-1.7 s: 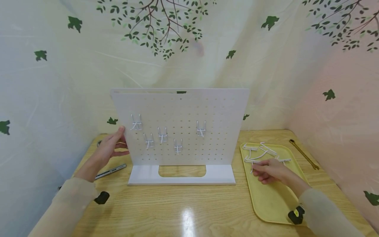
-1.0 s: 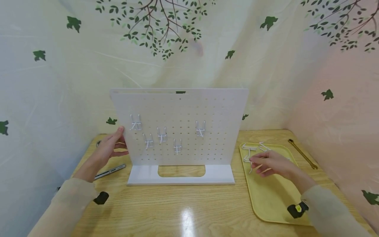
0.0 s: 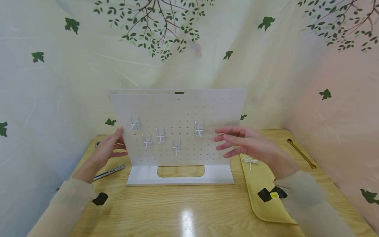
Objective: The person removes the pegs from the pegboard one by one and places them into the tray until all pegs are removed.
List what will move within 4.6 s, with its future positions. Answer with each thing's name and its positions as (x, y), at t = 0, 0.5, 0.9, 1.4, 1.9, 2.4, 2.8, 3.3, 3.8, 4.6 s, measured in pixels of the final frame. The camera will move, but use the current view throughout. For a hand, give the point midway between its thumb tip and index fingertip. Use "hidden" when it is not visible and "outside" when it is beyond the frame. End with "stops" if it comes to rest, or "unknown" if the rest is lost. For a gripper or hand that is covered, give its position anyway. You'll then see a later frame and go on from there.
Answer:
white pegboard hook: (135, 124) (135, 124) (135, 124) (135, 124) (135, 124) (135, 124) (134, 123) (133, 120) (141, 117) (197, 112)
right hand: (221, 136) (193, 126) (167, 126) (139, 129) (128, 131) (127, 129) (128, 130) (127, 128) (138, 124) (192, 121)

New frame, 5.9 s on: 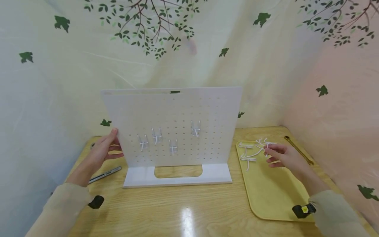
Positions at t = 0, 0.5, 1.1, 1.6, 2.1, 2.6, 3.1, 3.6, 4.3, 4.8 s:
white pegboard hook: (268, 145) (267, 158) (265, 161) stops
right hand: (265, 150) (264, 165) (265, 166) (266, 167) (267, 168) (258, 160) (239, 144) (213, 137) (197, 136) (195, 135)

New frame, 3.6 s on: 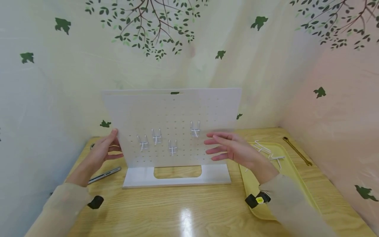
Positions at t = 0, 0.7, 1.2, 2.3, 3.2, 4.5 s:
white pegboard hook: (195, 130) (195, 130) (195, 130) (195, 129) (206, 131) (273, 140)
right hand: (211, 138) (195, 137) (194, 136) (193, 134) (205, 138) (271, 146)

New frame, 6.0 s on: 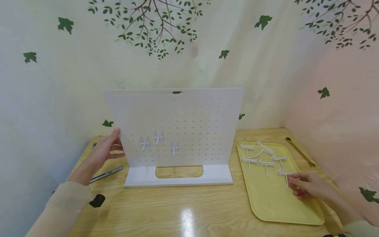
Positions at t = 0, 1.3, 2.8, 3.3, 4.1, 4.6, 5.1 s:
white pegboard hook: (174, 147) (174, 147) (174, 147) (174, 148) (174, 147) (181, 144) (207, 141)
right hand: (288, 179) (212, 157) (170, 152) (171, 151) (171, 152) (179, 149) (203, 146)

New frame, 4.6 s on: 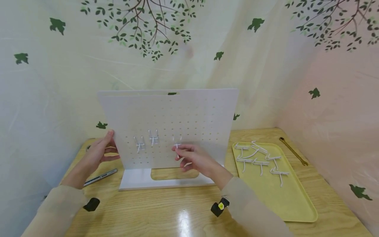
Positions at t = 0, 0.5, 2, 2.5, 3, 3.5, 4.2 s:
white pegboard hook: (177, 145) (202, 141) (256, 165) (254, 175) (252, 176) (251, 178) (250, 179)
right hand: (175, 151) (198, 147) (257, 171) (254, 181) stops

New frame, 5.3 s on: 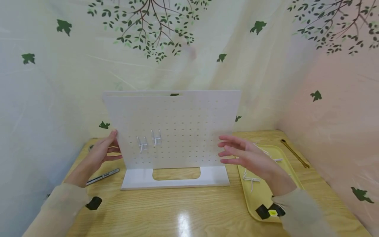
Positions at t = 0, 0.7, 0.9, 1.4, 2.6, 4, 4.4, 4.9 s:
white pegboard hook: (156, 138) (156, 138) (156, 138) (156, 138) (156, 138) (160, 132) (186, 127) (223, 124)
right hand: (223, 145) (166, 145) (159, 143) (152, 144) (152, 144) (159, 140) (184, 136) (219, 133)

